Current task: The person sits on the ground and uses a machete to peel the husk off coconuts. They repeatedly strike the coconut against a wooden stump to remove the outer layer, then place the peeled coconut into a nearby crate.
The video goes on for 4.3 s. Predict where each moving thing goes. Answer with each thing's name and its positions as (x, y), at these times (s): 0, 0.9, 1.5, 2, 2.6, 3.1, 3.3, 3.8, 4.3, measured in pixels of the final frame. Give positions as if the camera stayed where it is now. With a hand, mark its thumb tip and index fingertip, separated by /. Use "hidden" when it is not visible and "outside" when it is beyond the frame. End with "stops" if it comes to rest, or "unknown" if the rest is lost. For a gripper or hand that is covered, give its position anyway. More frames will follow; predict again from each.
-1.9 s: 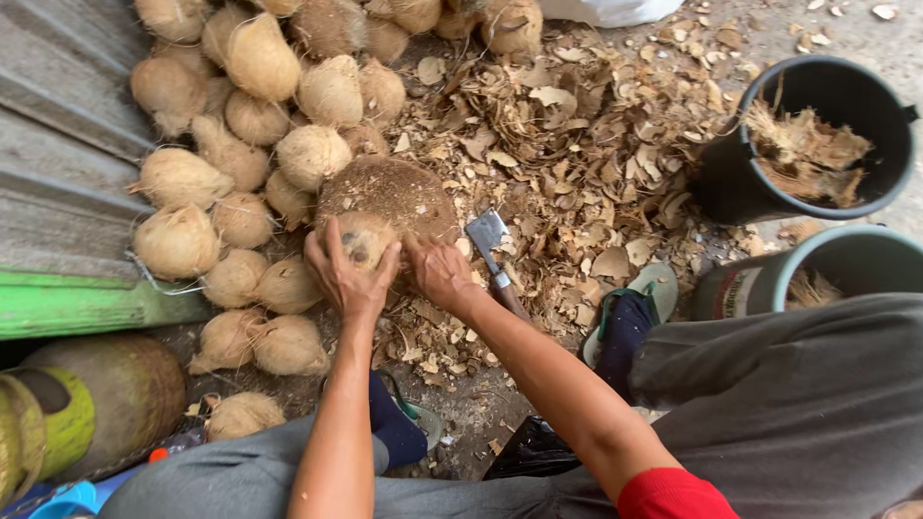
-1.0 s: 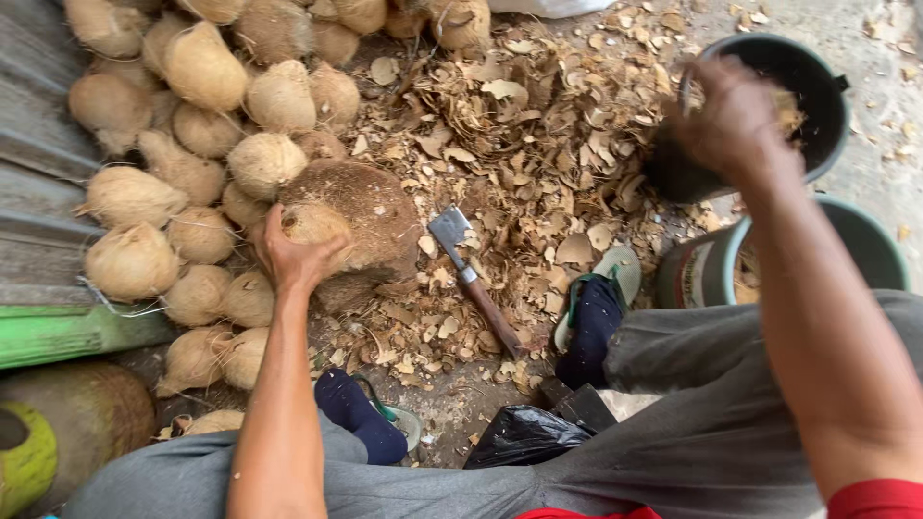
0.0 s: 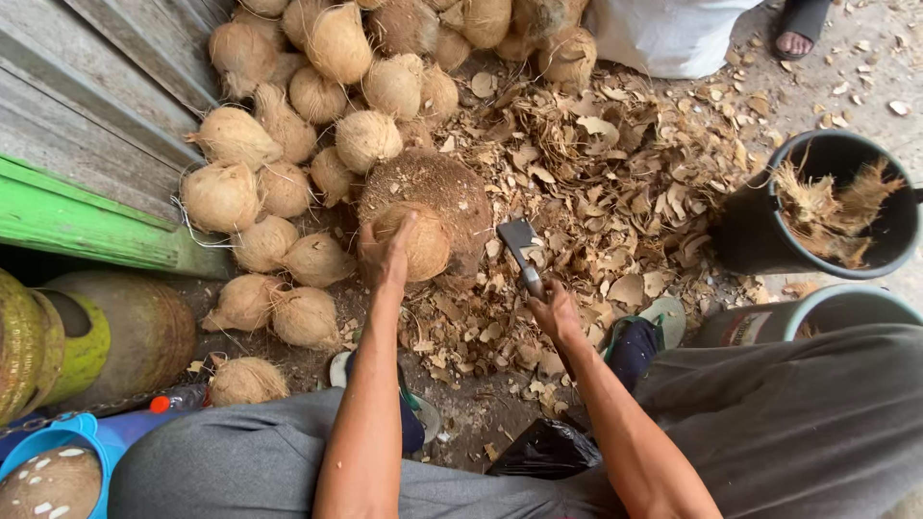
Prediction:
wooden-handled machete: (531, 277) (485, 281) stops
left hand: (410, 218)/(375, 224) (399, 229)/(363, 243) (389, 228)/(363, 242) (388, 227)/(370, 236) (390, 225)/(387, 230) stops
right hand: (531, 304)/(542, 292) (477, 308)/(482, 315) (479, 309)/(484, 311) (478, 309)/(484, 308) (480, 310)/(487, 304) (480, 312)/(488, 308) (479, 310)/(491, 300) (480, 309)/(486, 309) (480, 311)/(486, 311)

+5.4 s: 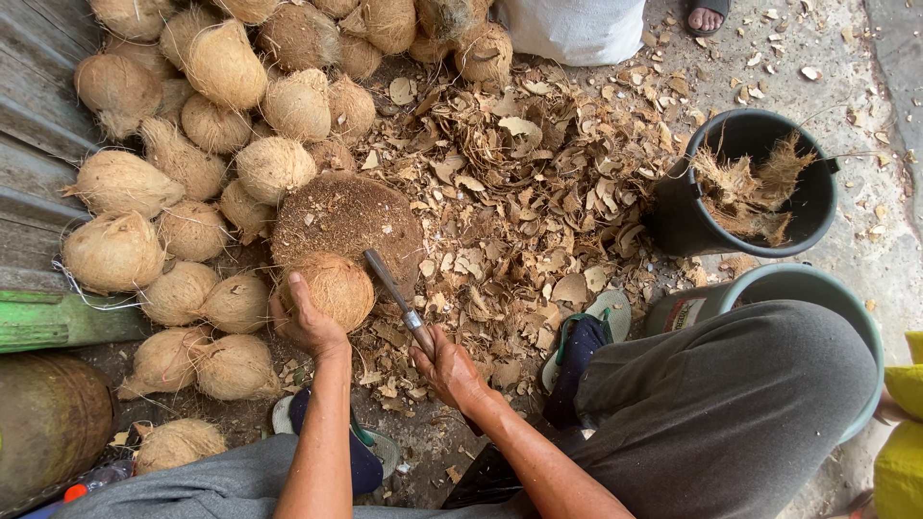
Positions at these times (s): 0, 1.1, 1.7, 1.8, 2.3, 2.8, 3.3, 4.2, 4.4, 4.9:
wooden-handled machete: (414, 321) (413, 320) (421, 309) (429, 317) (437, 304) (445, 322) (422, 331) (428, 307) (419, 316) (413, 316)
left hand: (292, 274)/(297, 270) (292, 271)/(295, 270) (331, 280)/(289, 260) (332, 275)/(305, 260) (303, 257)/(306, 253) (308, 261)/(317, 258) (309, 263)/(313, 263) (315, 259)/(307, 261) (311, 263)/(306, 268) (324, 270)/(306, 270)

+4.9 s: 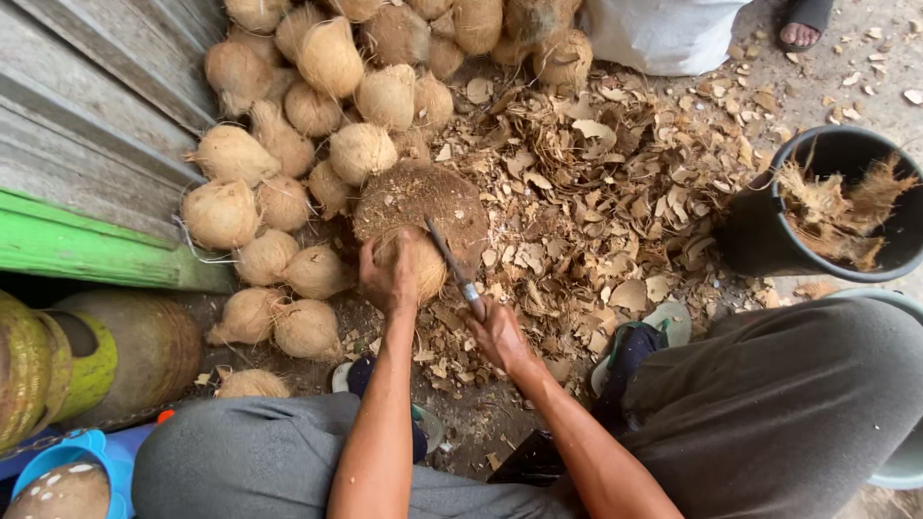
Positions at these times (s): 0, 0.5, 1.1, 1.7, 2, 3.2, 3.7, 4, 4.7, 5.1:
brown coconut: (407, 265) (412, 274) (427, 260) (424, 262) (425, 265) (423, 266) (420, 270) (421, 273) (412, 269) (418, 266)
wooden-handled machete: (472, 294) (482, 307) (514, 287) (488, 298) (485, 295) (489, 299) (478, 306) stops
left hand: (402, 240)/(384, 241) (392, 245)/(391, 244) (405, 225)/(414, 241) (405, 221)/(413, 232) (406, 223)/(413, 231) (414, 231)/(404, 228) (405, 227)/(404, 230) (405, 226)/(407, 232) (401, 241)/(397, 241) (412, 229)/(401, 239)
right hand: (469, 319)/(473, 329) (475, 334)/(483, 340) (493, 308)/(507, 330) (481, 308)/(481, 324) (488, 305)/(487, 323) (484, 322)/(486, 325) (470, 314)/(475, 332) (476, 311)/(477, 329) (473, 334)/(486, 346) (476, 326)/(479, 340)

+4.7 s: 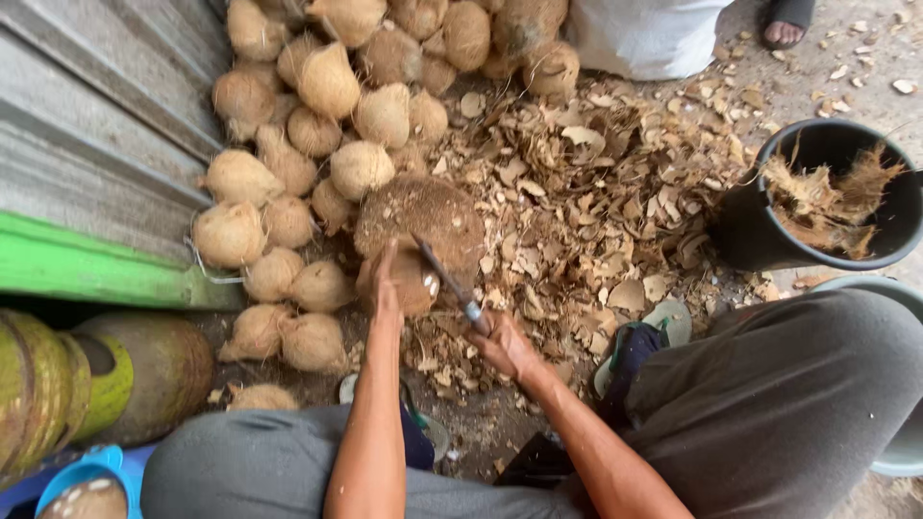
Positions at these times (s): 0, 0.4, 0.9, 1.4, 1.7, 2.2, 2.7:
wooden-handled machete: (473, 311) (474, 312) (483, 301) (494, 308) (546, 277) (499, 280) (467, 299)
left hand: (389, 252)/(387, 252) (398, 240)/(391, 249) (390, 246)/(370, 251) (387, 255)/(367, 255) (415, 252)/(396, 243) (394, 243)/(395, 251) (390, 244)/(397, 252)
right hand: (466, 338)/(480, 349) (469, 330)/(473, 344) (473, 323)/(480, 333) (494, 327)/(499, 340) (525, 294)/(538, 314) (474, 309)/(490, 331) (466, 313)/(467, 327)

